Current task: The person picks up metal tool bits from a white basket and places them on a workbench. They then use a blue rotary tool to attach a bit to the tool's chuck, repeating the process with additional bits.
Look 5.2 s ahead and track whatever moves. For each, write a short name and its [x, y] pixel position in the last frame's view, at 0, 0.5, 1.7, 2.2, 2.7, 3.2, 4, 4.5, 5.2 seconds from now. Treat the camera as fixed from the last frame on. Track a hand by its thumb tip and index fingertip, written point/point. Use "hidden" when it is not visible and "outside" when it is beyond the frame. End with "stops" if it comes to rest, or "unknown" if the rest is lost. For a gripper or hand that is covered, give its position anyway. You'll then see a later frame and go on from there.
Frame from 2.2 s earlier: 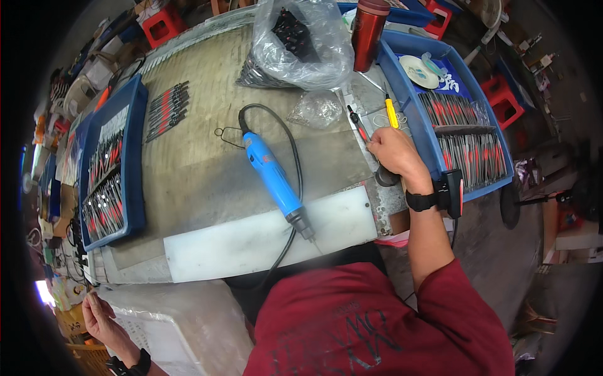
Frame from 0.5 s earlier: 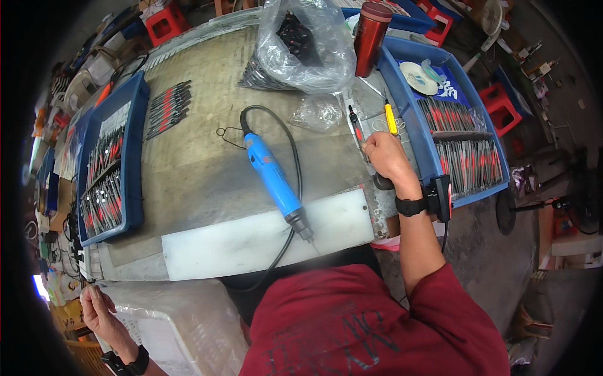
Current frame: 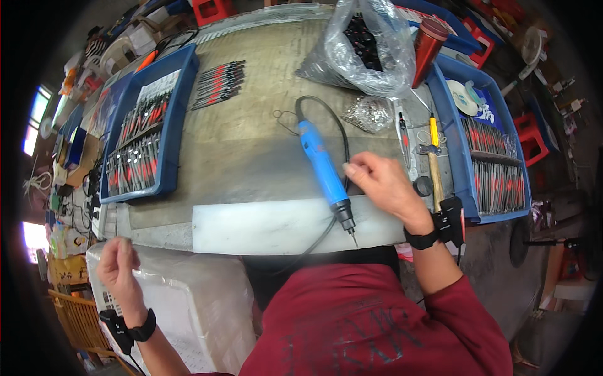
blue electric screwdriver: [324, 169] [328, 163] [390, 130] [393, 134] [394, 129] [402, 137] [448, 182] [371, 197] [318, 224]
silver and red drafting compass: [215, 102] [215, 102] [215, 102] [219, 106] [229, 113] [255, 131] [284, 256] stops
left hand: [122, 244]/[127, 241] [183, 196]/[183, 191] [217, 115]/[216, 104] [222, 110]/[218, 102] [232, 118]/[227, 116] [259, 130]/[255, 132] [289, 251]/[294, 259] [292, 250]/[301, 259] [294, 248]/[303, 261]
right hand: [350, 168]/[358, 166] [322, 179]/[335, 155] [369, 142]/[370, 110] [375, 148]/[375, 114] [382, 138]/[377, 110] [396, 132]/[394, 107] [440, 173]/[455, 137] [355, 206]/[359, 153] [293, 245]/[295, 184]

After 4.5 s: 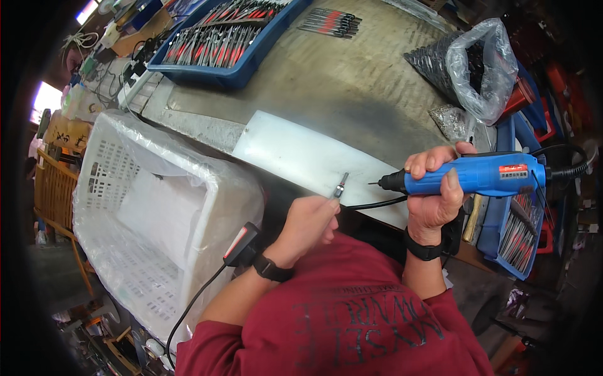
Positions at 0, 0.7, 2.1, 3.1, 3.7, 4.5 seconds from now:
blue electric screwdriver: [464, 176] [434, 170] [408, 151] [406, 148] [396, 145] [447, 161]
right hand: [449, 177]/[463, 139] [393, 181]/[415, 130] [348, 165]/[369, 131] [348, 159]/[371, 119] [332, 160]/[354, 123] [400, 149]/[432, 120]

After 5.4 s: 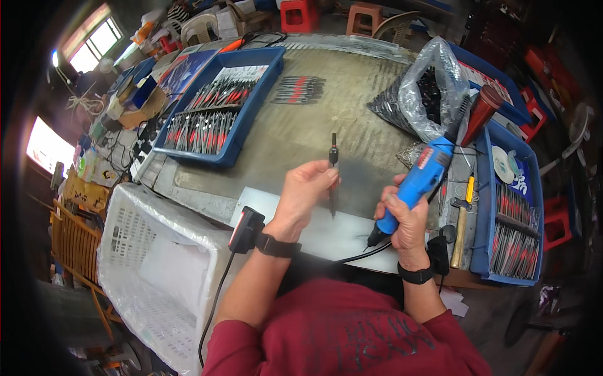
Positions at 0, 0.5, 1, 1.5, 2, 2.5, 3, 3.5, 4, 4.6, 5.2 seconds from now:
blue electric screwdriver: [413, 188] [368, 179] [371, 175] [373, 180] [373, 180] [373, 180] [373, 180] [373, 180] [375, 180] [389, 170] [425, 175]
silver and red drafting compass: [334, 175] [315, 177] [315, 183] [329, 191] [328, 198] [328, 199] [325, 204] [337, 200] [306, 156] [285, 152] [285, 152]
left hand: [335, 170]/[335, 170] [316, 169]/[316, 169] [316, 179]/[315, 175] [332, 197]/[336, 201] [332, 207]/[333, 214] [323, 220]/[332, 211] [322, 224]/[343, 208] [339, 211]/[347, 210] [309, 158]/[307, 154] [288, 156]/[285, 150] [293, 114]/[294, 104]
right hand: [387, 196]/[396, 177] [363, 196]/[378, 164] [362, 195]/[363, 184] [339, 213]/[342, 216] [347, 223]/[350, 223] [357, 225]/[359, 228] [344, 231]/[346, 236] [341, 230]/[337, 230] [369, 186]/[387, 174] [377, 187]/[392, 157] [407, 194]/[411, 160]

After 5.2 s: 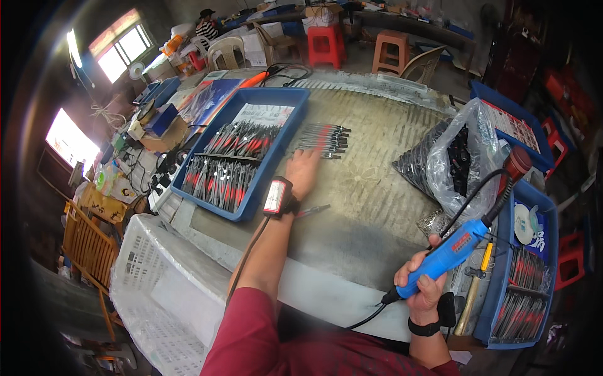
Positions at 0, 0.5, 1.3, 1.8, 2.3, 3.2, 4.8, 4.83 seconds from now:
blue electric screwdriver: [440, 262] [443, 264] [448, 272] [464, 287] [436, 319] [365, 319] [364, 305] [364, 305]
silver and red drafting compass: [318, 156] [318, 160] [355, 239] [325, 314] [325, 320] stops
left hand: [316, 166]/[316, 155] [316, 166]/[315, 159] [369, 232]/[362, 222] [336, 310]/[338, 298] [332, 315]/[334, 325] stops
right hand: [420, 278]/[430, 238] [422, 284]/[432, 248] [444, 275]/[450, 237] [461, 280]/[477, 256] [426, 317]/[452, 278] [339, 317]/[361, 282] [330, 303]/[341, 277] [330, 303]/[341, 278]

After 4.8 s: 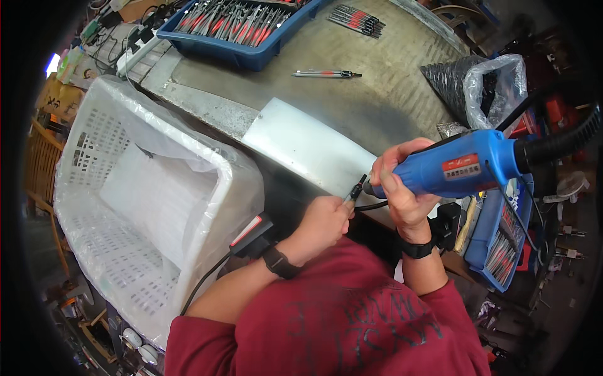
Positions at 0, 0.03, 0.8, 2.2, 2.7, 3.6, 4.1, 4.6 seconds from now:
blue electric screwdriver: [441, 170] [442, 169] [444, 163] [486, 185] [482, 184] [479, 181] [474, 174] [472, 178]
silver and red drafting compass: [348, 199] [347, 200] [349, 201] [352, 118] [360, 94] [328, 89] stops
left hand: [352, 200]/[350, 219] [353, 200]/[350, 219] [354, 201]/[352, 219] [355, 124]/[351, 134] [362, 101]/[358, 89] [329, 94]/[324, 88] [336, 84]/[329, 78] [341, 42]/[342, 34]
right hand: [378, 172]/[399, 139] [380, 172]/[401, 140] [383, 167]/[408, 132] [473, 176]/[488, 155] [472, 179]/[478, 160] [469, 177]/[473, 159] [462, 172]/[465, 155] [459, 175]/[464, 158]

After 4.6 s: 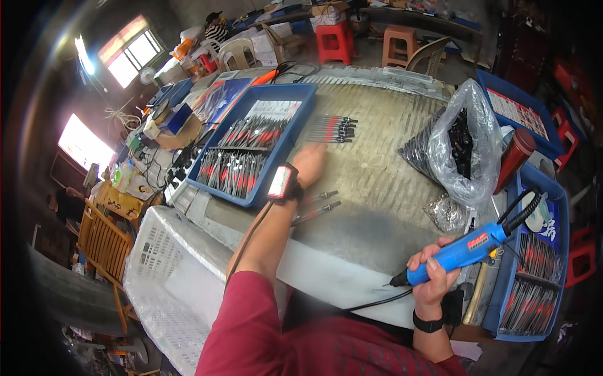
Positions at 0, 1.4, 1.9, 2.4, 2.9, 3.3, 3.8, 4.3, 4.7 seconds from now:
blue electric screwdriver: [451, 257] [454, 259] [456, 260] [434, 279] [402, 289] [383, 291] [375, 290] [372, 293] [373, 283]
silver and red drafting compass: [329, 141] [328, 150] [362, 259] [332, 301] stops
left hand: [324, 157]/[323, 149] [332, 148]/[330, 145] [366, 264]/[367, 260] [336, 304]/[338, 313] stops
right hand: [430, 261]/[442, 238] [431, 263]/[445, 241] [439, 262]/[450, 237] [411, 279]/[428, 249] [374, 291]/[395, 254] [352, 297]/[373, 260] [345, 297]/[366, 259] [335, 298]/[352, 265] [331, 287]/[347, 264]

